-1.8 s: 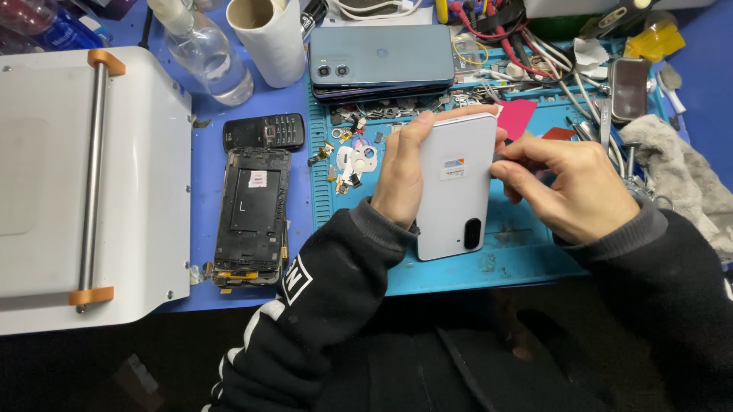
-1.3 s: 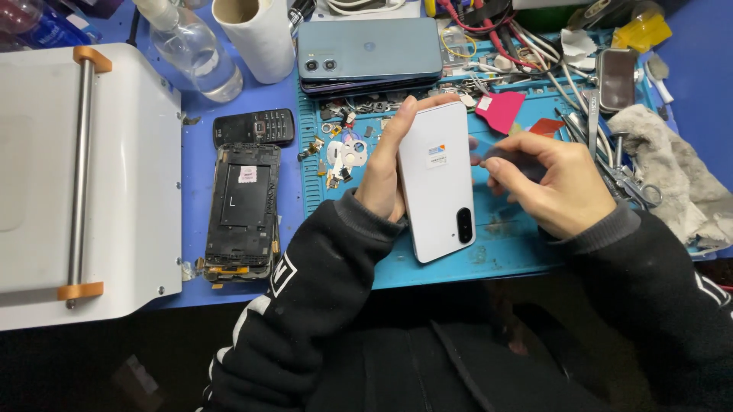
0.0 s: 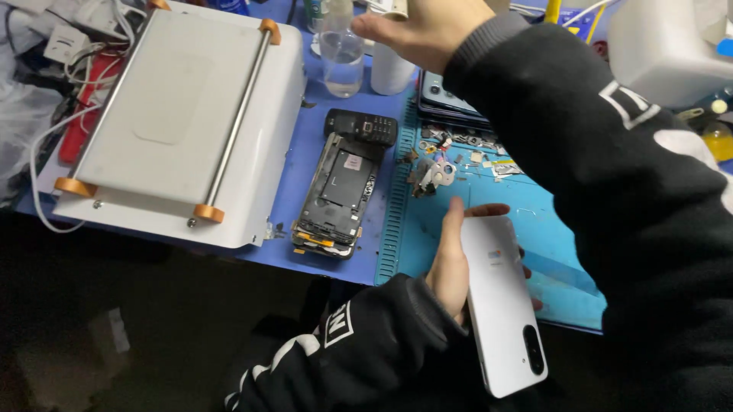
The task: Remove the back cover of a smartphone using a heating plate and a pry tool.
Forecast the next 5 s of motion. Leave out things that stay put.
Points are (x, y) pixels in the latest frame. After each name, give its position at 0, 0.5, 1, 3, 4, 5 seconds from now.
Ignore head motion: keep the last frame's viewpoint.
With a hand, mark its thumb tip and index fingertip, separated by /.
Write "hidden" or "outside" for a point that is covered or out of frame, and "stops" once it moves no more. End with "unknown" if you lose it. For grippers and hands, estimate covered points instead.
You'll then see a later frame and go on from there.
white smartphone: (504, 303) (499, 299) (512, 277) (535, 322) (537, 297) (528, 295)
clear spray bottle: (341, 48) (342, 56) (702, 256) hidden (346, 72) (346, 72)
left hand: (450, 199)/(506, 211) (451, 198)/(511, 217) (467, 178)/(529, 199) (524, 202)/(557, 230) (513, 188)/(560, 228) (498, 187)/(553, 221)
right hand: (351, 25)/(366, 6) (341, 34)/(343, 18) (718, 279)/(696, 266) unknown

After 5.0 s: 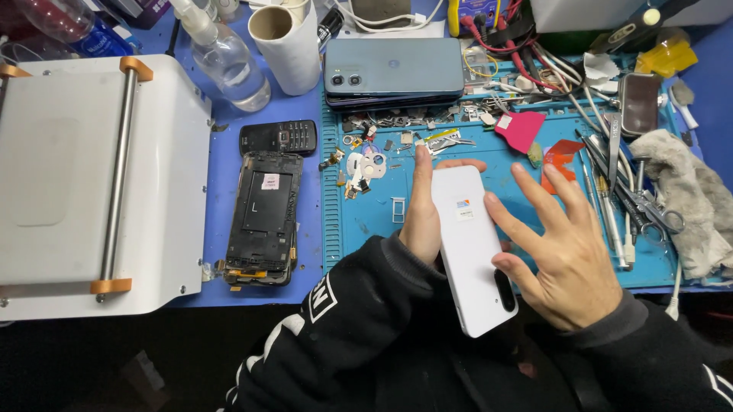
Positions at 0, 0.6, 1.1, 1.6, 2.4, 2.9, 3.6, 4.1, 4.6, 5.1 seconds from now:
white smartphone: (472, 250) (466, 237) (468, 231) (472, 232) (474, 233) (484, 230) (491, 226) (485, 229) (481, 228) (475, 225)
thin transparent plastic pry sheet: (504, 204) (504, 204) (516, 201) (507, 195) (504, 187) (520, 164) (542, 156) (520, 159) (531, 166) (516, 196)
left hand: (413, 148)/(483, 166) (402, 145)/(474, 154) (419, 146)/(490, 152) (430, 146)/(495, 152) (435, 151)/(490, 152) (443, 139)/(508, 140) (435, 155)/(530, 132) (431, 151)/(519, 133) (430, 150)/(514, 146) (434, 146)/(505, 160)
right hand: (494, 255)/(490, 200) (504, 243)/(512, 177) (509, 210)/(513, 187) (497, 199)/(497, 199) (496, 187)/(495, 190) (513, 164)/(508, 165) (548, 160)/(540, 142) (526, 167)/(519, 143) (529, 173)/(532, 166) (509, 204)/(512, 202)

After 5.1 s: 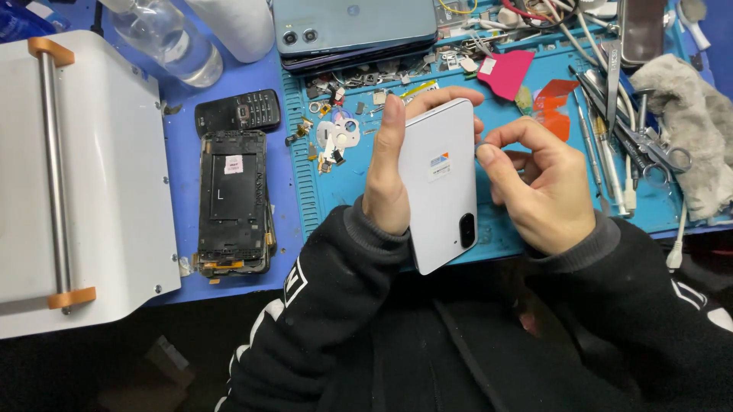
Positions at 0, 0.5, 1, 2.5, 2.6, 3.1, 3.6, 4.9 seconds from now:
thin transparent plastic pry sheet: (487, 147) (485, 150) (475, 147) (469, 150) (470, 152) (476, 180) (475, 176) (481, 205)
left hand: (379, 98)/(470, 105) (377, 99)/(468, 107) (371, 96)/(456, 98) (376, 105)/(444, 98) (377, 106)/(445, 98) (380, 107)/(448, 103) (381, 110)/(447, 102) (382, 118)/(448, 109)
right hand: (482, 156)/(486, 153) (484, 161)/(484, 155) (469, 157)/(471, 156) (463, 158)/(466, 156) (465, 160)/(468, 158) (474, 184)/(475, 183) (470, 180)/(472, 180) (478, 207)/(481, 207)

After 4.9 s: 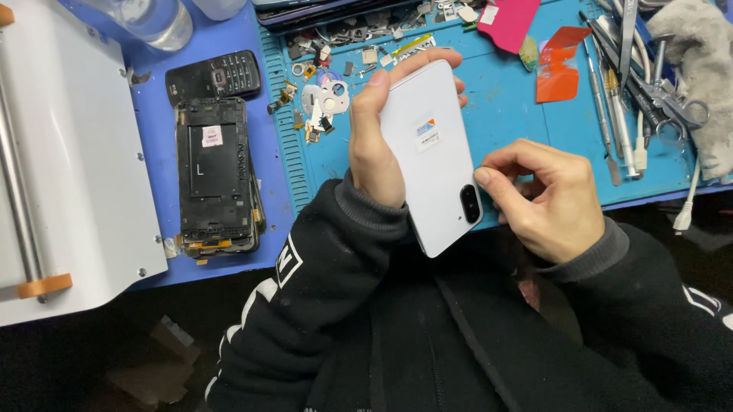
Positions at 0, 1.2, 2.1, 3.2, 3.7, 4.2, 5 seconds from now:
thin transparent plastic pry sheet: (483, 172) (482, 167) (475, 114) (492, 193) (490, 199) (490, 196) (473, 117)
left hand: (374, 74)/(450, 62) (367, 79)/(442, 59) (377, 85)/(453, 62) (363, 85)/(439, 62) (359, 85)/(433, 66) (355, 85)/(432, 69) (372, 83)/(451, 72)
right hand: (481, 175)/(483, 174) (481, 168)/(484, 166) (472, 123)/(474, 116) (490, 197)/(492, 192) (490, 202)/(494, 198) (490, 200)/(494, 196) (471, 116)/(477, 115)

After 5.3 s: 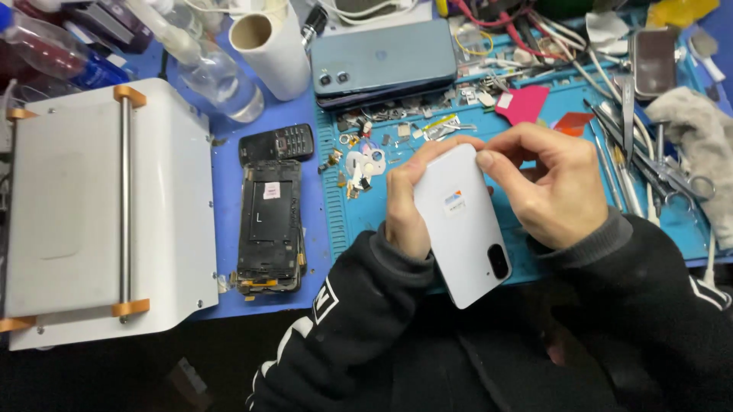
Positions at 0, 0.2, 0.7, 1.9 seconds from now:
white smartphone: (462, 224) (460, 220) (458, 210) (457, 208)
thin transparent plastic pry sheet: (486, 153) (491, 172) (507, 224) (503, 207)
right hand: (484, 159)/(486, 152) (490, 178)/(492, 174) (506, 225)/(508, 221) (503, 208)/(505, 210)

